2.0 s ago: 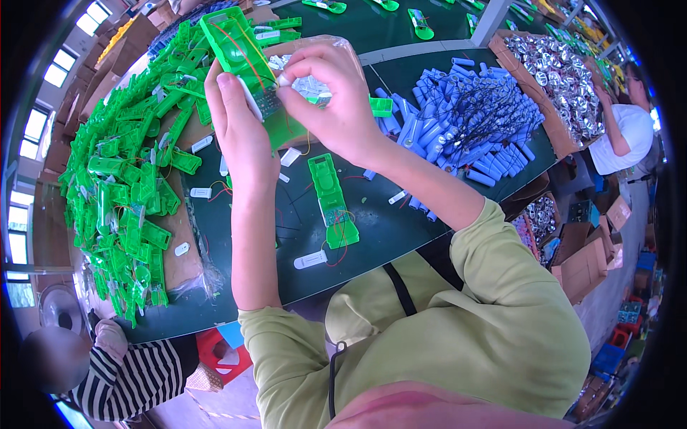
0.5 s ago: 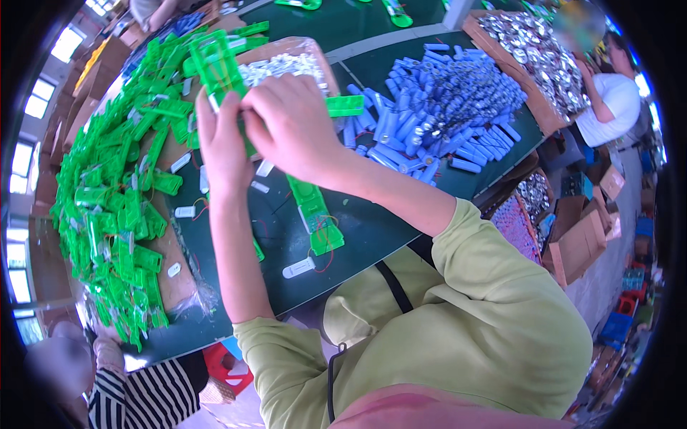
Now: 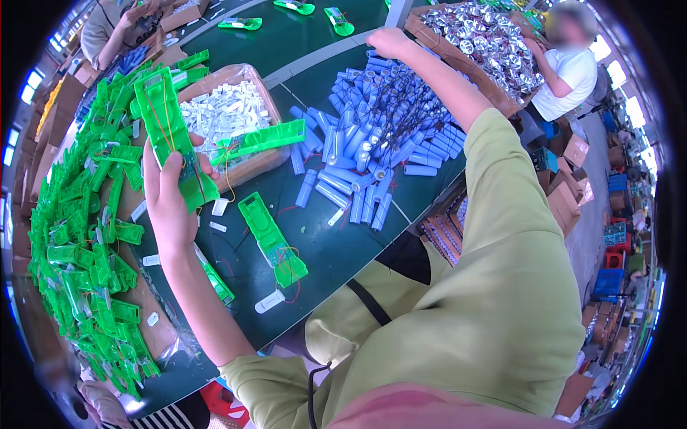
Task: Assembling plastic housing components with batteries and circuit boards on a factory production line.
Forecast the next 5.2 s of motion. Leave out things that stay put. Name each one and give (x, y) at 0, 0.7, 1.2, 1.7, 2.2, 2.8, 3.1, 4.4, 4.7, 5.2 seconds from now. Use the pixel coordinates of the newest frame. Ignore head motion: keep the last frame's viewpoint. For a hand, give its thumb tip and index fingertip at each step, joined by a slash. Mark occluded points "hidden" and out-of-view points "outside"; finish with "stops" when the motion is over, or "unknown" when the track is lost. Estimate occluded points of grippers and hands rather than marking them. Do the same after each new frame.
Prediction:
green plastic housing with wired circuit board: (173, 139) (210, 132) (203, 137) (208, 135) (119, 177) (96, 197) (124, 165) (228, 140) (234, 77) (324, 36)
green plastic housing with wired circuit board: (107, 216) (107, 216) (107, 216) (107, 216) (107, 216) (107, 216) (107, 216) (107, 216) (107, 216) (92, 242)
blue cylindrical battery with wires: hidden (284, 97) (209, 135) (209, 130) (91, 163) (66, 187) (102, 153) (217, 117) (216, 57) (318, 30)
small white plastic clip: hidden hidden hidden hidden hidden hidden (174, 143) (187, 85) (198, 38) hidden
left hand: (172, 155)/(174, 129) (218, 159)/(207, 125) (222, 153)/(201, 123) (221, 149)/(202, 124) (109, 179)/(120, 161) (87, 200)/(91, 180) (119, 190)/(120, 153) (224, 161)/(212, 128) (170, 163)/(149, 154) (105, 270)/(97, 274)
right hand: (371, 47)/(369, 44) (264, 69)/(263, 58) (192, 108)/(192, 96) (189, 108)/(199, 72) (189, 94)/(191, 90) (166, 129)/(163, 125) (184, 145)/(172, 135) (213, 113)/(200, 85) (217, 51)/(212, 40) (307, 18)/(310, 14)

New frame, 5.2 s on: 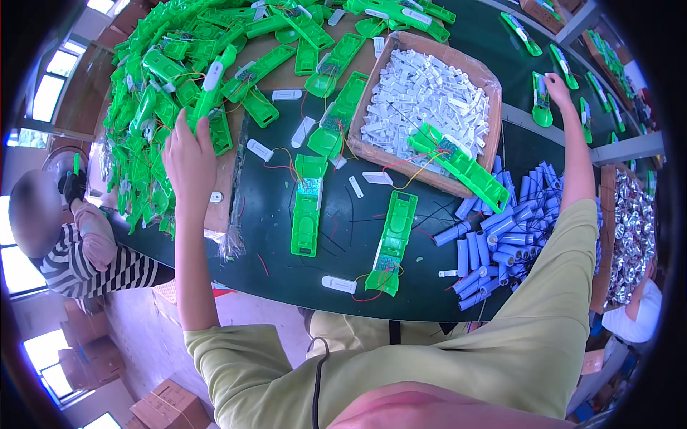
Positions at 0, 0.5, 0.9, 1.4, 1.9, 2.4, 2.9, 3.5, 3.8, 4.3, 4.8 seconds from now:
green plastic housing with wired circuit board: (211, 86) (392, 128) (424, 260) (438, 368) (387, 280) (443, 305) (443, 312) (433, 289) (427, 288) (416, 275) (435, 267)
left hand: (204, 123)/(191, 117) (401, 193)/(410, 160) (420, 254)/(410, 212) (343, 420)/(480, 263) (326, 307)/(404, 240) (408, 307)/(404, 277) (406, 299)/(422, 292) (405, 291)/(416, 251) (402, 294)/(407, 250) (389, 276)/(406, 245) (418, 264)/(425, 238)
right hand: (543, 75)/(546, 73) (410, 162)/(400, 90) (448, 243)/(426, 171) (420, 364)/(395, 341) (566, 374)/(590, 358) (521, 262)/(520, 207) (540, 256)/(473, 242) (440, 299)/(448, 282) (438, 287)/(451, 274) (411, 293)/(418, 296) (421, 295)/(431, 300)

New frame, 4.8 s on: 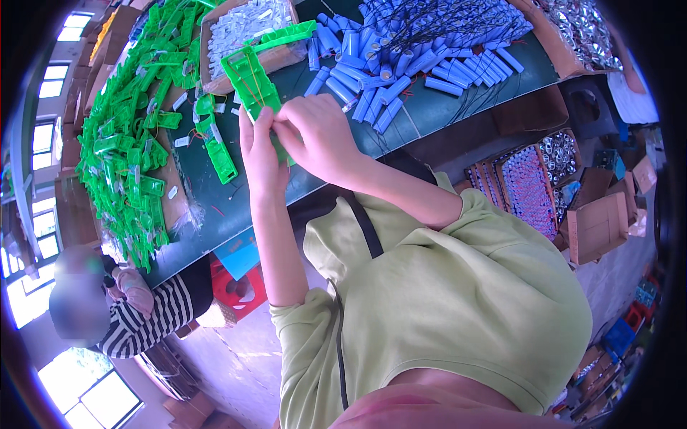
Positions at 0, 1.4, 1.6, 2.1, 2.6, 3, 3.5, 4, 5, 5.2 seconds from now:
green plastic housing with wired circuit board: (257, 97) (246, 108) (246, 104) (243, 117) (249, 122) (250, 124) (225, 130) (212, 127) (211, 155) (222, 155)
blue cylindrical battery with wires: hidden hidden (249, 79) (234, 109) (238, 110) (239, 113) (207, 123) (195, 122) (199, 161) (205, 151)
small white plastic clip: hidden hidden hidden hidden hidden hidden hidden (259, 28) (226, 85) (207, 87)
left hand: (264, 110)/(261, 93) (267, 128)/(267, 104) (272, 119)/(267, 94) (276, 125)/(261, 100) (276, 128)/(264, 104) (271, 127)/(264, 107) (246, 133)/(248, 118) (236, 130)/(237, 117) (261, 182)/(236, 147) (267, 174)/(252, 142)
right hand: (279, 128)/(285, 124) outside (259, 56)/(244, 46) (252, 93)/(247, 70) (254, 99)/(252, 78) (253, 102)/(253, 78) (261, 27)/(256, 20) (264, 37)/(269, 27) (234, 84)/(215, 70) (237, 86)/(207, 82)

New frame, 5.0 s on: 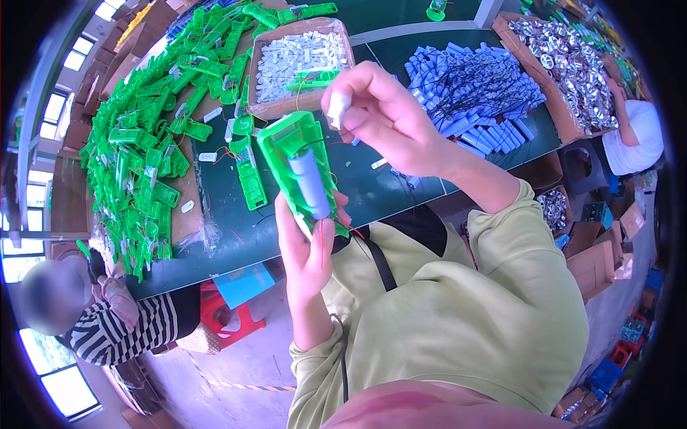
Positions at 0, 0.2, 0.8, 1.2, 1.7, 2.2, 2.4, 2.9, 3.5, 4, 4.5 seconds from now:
green plastic housing with wired circuit board: (306, 180) (313, 182) (317, 170) (314, 172) (317, 176) (325, 179) (325, 177) (397, 62) (421, 13) (371, 23) (371, 23)
green plastic housing with wired circuit board: (248, 173) (248, 173) (248, 173) (248, 173) (248, 173) (248, 173) (248, 173) (247, 170) (237, 173) (202, 218) (178, 223)
blue cylindrical battery with wires: (310, 183) (315, 174) (319, 165) (317, 166) (319, 171) (326, 170) (323, 164) (394, 41) (423, 9) (370, 18) (370, 18)
small white plastic clip: (336, 116) (309, 111) (311, 112) (296, 122) (309, 130) (309, 129) (308, 126) hidden hidden hidden hidden
left hand: (324, 216)/(303, 177) (331, 210)/(319, 175) (331, 197)/(316, 168) (327, 196)/(307, 167) (324, 199)/(311, 173) (328, 199)/(323, 174) (331, 194)/(326, 169) (275, 188)/(254, 172) (225, 206)/(211, 198) (171, 236)/(156, 202) (214, 262)/(167, 202)
right hand: (345, 118)/(328, 98) (337, 120)/(312, 106) (327, 112)/(326, 98) (303, 127)/(311, 108) (315, 131)/(314, 125) (322, 130)/(315, 108) (334, 142)/(322, 125) (385, 26)/(374, 14) (401, 2)/(413, 6) (257, 227)/(240, 206) (328, 263)/(315, 265)

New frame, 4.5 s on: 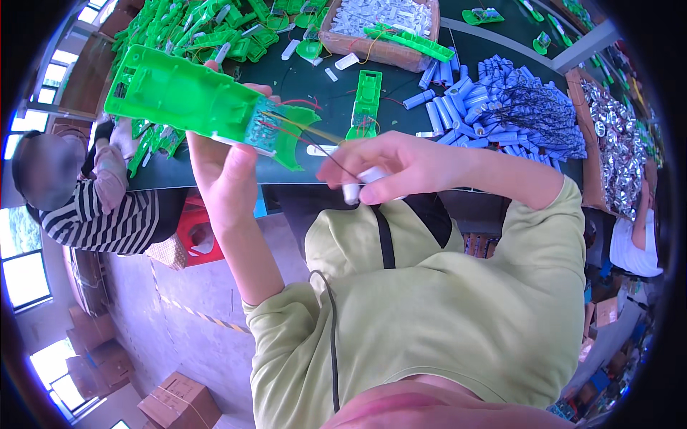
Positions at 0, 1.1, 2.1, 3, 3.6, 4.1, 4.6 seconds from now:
green plastic housing with wired circuit board: (209, 105) (281, 104) (393, 114) (422, 130) (378, 109) (378, 107) (371, 107)
left hand: (249, 144)/(213, 74) (287, 124)/(276, 97) (377, 148)/(365, 112) (393, 167)/(387, 138) (368, 136)/(348, 99) (363, 130)/(349, 99) (360, 129)/(350, 102)
right hand: (362, 198)/(345, 197) (429, 134)/(405, 117) (435, 79)/(410, 66) (453, 83)/(405, 76) (409, 112)/(404, 105) (377, 112)/(374, 115) (372, 110)/(369, 115)

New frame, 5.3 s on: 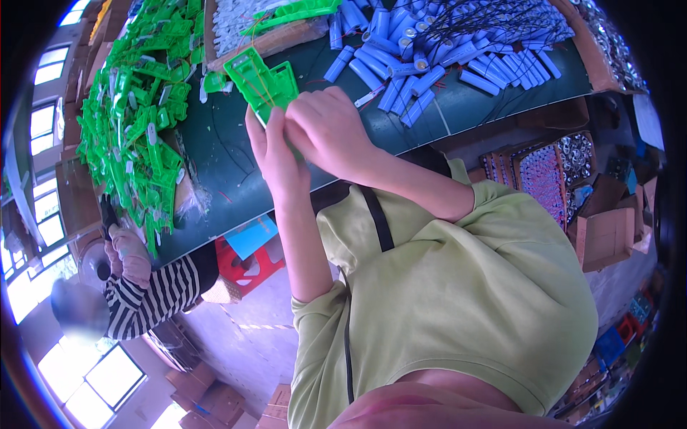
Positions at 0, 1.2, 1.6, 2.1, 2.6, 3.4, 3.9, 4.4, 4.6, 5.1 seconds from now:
green plastic housing with wired circuit board: (261, 94) (264, 122) (270, 104) (280, 102) (277, 105) (234, 116) (242, 107) (199, 119) (210, 117) (227, 129)
blue cylindrical battery with wires: hidden outside outside (281, 81) (270, 87) (226, 110) (234, 100) (187, 113) (201, 110) (228, 125)
small white plastic clip: hidden hidden hidden hidden hidden hidden (239, 3) (229, 105) (236, 111) (227, 68)
left hand: (273, 112)/(262, 94) (276, 140)/(255, 115) (282, 127)/(261, 100) (304, 114)/(279, 87) (288, 112)/(277, 91) (241, 129)/(232, 112) (249, 123)/(239, 103) (215, 134)/(196, 114) (221, 139)/(205, 115) (251, 151)/(220, 128)
right hand: (291, 126)/(297, 121) outside outside (282, 94)/(262, 60) (267, 102)/(273, 49) outside (243, 1)/(246, 5) (239, 112)/(233, 102) (245, 122)/(227, 98) (239, 64)/(230, 51)

